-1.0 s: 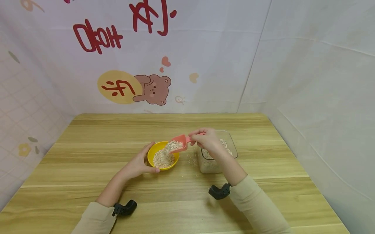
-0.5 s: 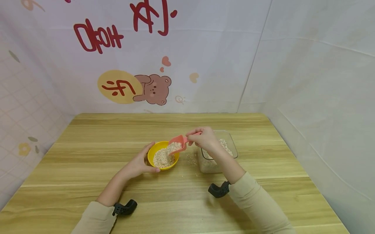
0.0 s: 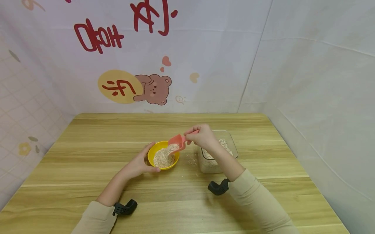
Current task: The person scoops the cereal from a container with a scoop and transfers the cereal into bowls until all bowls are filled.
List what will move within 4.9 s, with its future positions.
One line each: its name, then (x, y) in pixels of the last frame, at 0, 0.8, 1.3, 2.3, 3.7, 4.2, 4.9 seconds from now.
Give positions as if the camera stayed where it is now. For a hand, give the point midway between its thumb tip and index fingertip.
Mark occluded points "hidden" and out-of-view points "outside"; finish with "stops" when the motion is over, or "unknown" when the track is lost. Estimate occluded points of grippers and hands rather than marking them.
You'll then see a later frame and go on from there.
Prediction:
pink plastic scoop: (179, 143) (180, 143) (181, 143) (184, 143) (210, 135) (218, 134) (222, 135)
right hand: (185, 138) (187, 137) (187, 137) (195, 138) (224, 133) (233, 131) (235, 133)

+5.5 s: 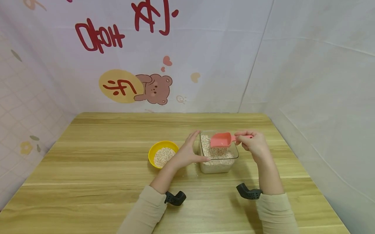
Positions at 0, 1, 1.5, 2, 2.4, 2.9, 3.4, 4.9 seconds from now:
pink plastic scoop: (224, 140) (219, 143) (217, 143) (214, 143) (214, 142) (215, 140) (217, 139) (220, 136)
right hand: (237, 137) (230, 140) (227, 141) (222, 142) (222, 140) (226, 137) (229, 137) (235, 134)

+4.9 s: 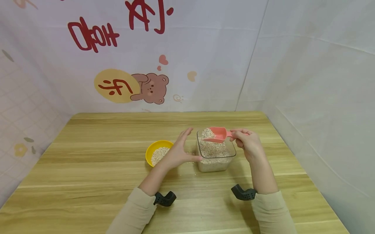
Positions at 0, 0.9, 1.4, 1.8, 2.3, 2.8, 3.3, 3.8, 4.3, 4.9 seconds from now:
pink plastic scoop: (217, 135) (212, 135) (207, 137) (202, 139) (192, 140) (184, 142) (180, 143) (177, 143) stops
left hand: (199, 142) (187, 145) (176, 148) (168, 149) (161, 151) (158, 153) unknown
right hand: (232, 133) (226, 134) (221, 136) (215, 137) (206, 138) (198, 139) (191, 139) (186, 137) (182, 137) (182, 137)

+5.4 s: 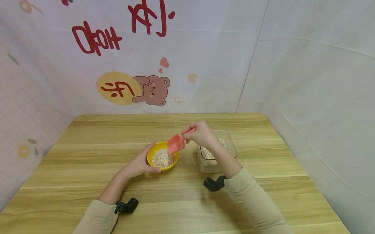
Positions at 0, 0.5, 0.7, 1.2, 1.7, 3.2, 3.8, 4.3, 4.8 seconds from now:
pink plastic scoop: (178, 144) (179, 146) (179, 146) (181, 146) (187, 143) (211, 134) (218, 134) (221, 136) (224, 138)
right hand: (183, 137) (186, 140) (188, 140) (191, 140) (199, 139) (225, 132) (233, 133) (236, 134) (237, 136)

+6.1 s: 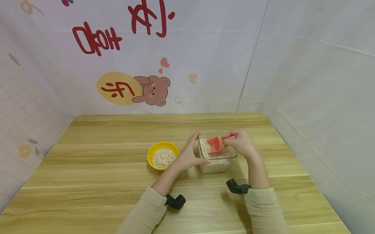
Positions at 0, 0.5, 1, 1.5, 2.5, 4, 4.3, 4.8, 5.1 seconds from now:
pink plastic scoop: (216, 144) (215, 144) (213, 144) (212, 142) (215, 139) (216, 135) (214, 134) (209, 135) (205, 136)
right hand: (223, 141) (220, 141) (221, 139) (221, 139) (227, 135) (229, 133) (228, 132) (223, 133) (219, 133)

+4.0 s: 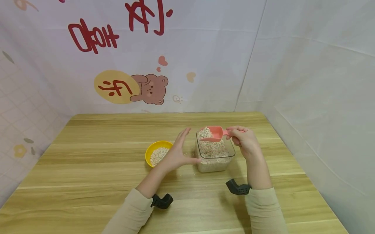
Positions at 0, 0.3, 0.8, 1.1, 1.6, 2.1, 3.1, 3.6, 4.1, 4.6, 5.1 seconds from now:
pink plastic scoop: (214, 134) (212, 133) (207, 134) (203, 135) (196, 138) (190, 140) (181, 143) (177, 142) (174, 142) (176, 141) (177, 142)
left hand: (196, 143) (193, 145) (185, 146) (179, 147) (170, 150) (162, 149) (157, 154) stops
right hand: (228, 131) (227, 131) (221, 132) (217, 132) (210, 135) (204, 137) (193, 138) (187, 136) (182, 136) (182, 135) (185, 135)

